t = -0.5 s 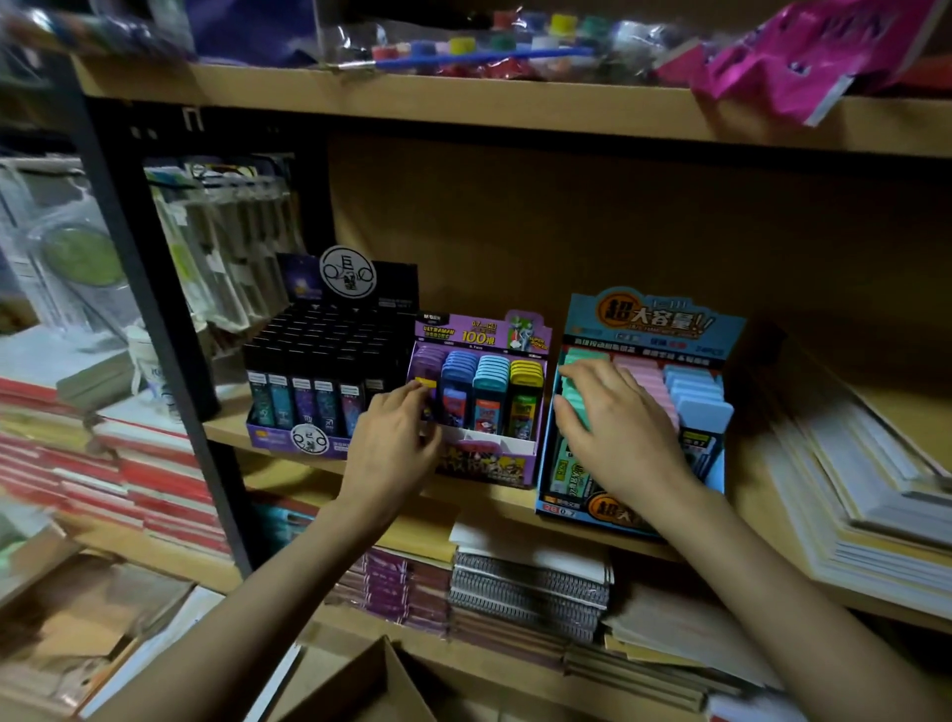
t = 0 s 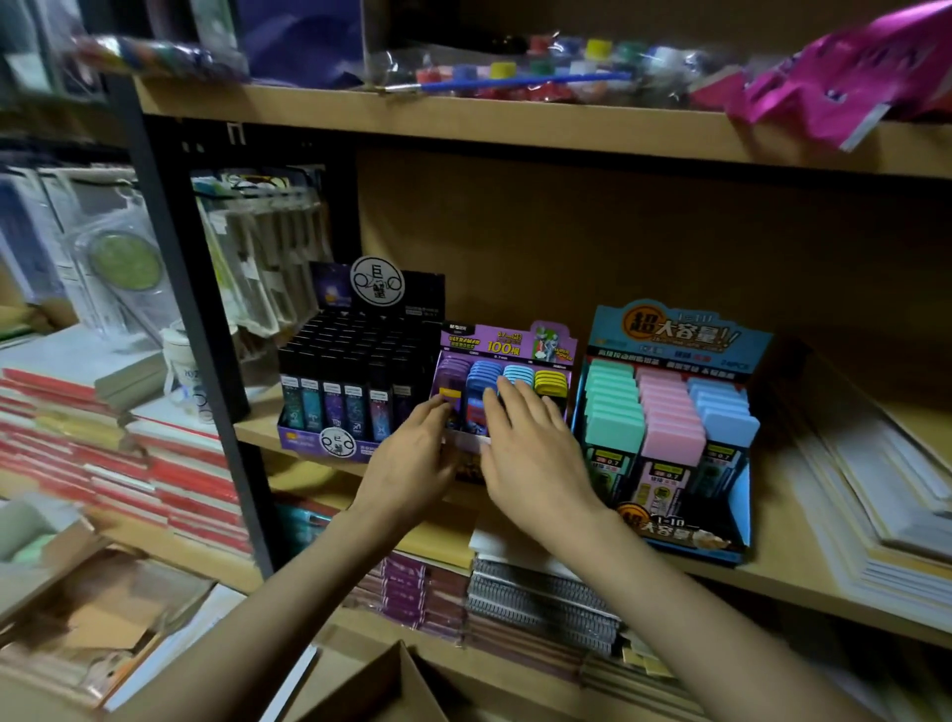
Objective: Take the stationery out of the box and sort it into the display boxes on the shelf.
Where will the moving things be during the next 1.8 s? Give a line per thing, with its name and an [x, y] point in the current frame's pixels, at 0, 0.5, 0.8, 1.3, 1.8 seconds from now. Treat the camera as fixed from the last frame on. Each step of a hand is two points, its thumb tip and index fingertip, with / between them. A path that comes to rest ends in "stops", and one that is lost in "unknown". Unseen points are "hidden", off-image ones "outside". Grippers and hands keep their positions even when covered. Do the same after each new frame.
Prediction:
left hand: [453, 442]/[450, 394] [339, 355]/[325, 318] [328, 339]/[334, 322] [339, 324]/[345, 304] [427, 458]/[444, 421]
right hand: [480, 436]/[485, 377] [361, 360]/[375, 315] [354, 347]/[382, 327] [352, 326]/[366, 321] [431, 390]/[449, 368]

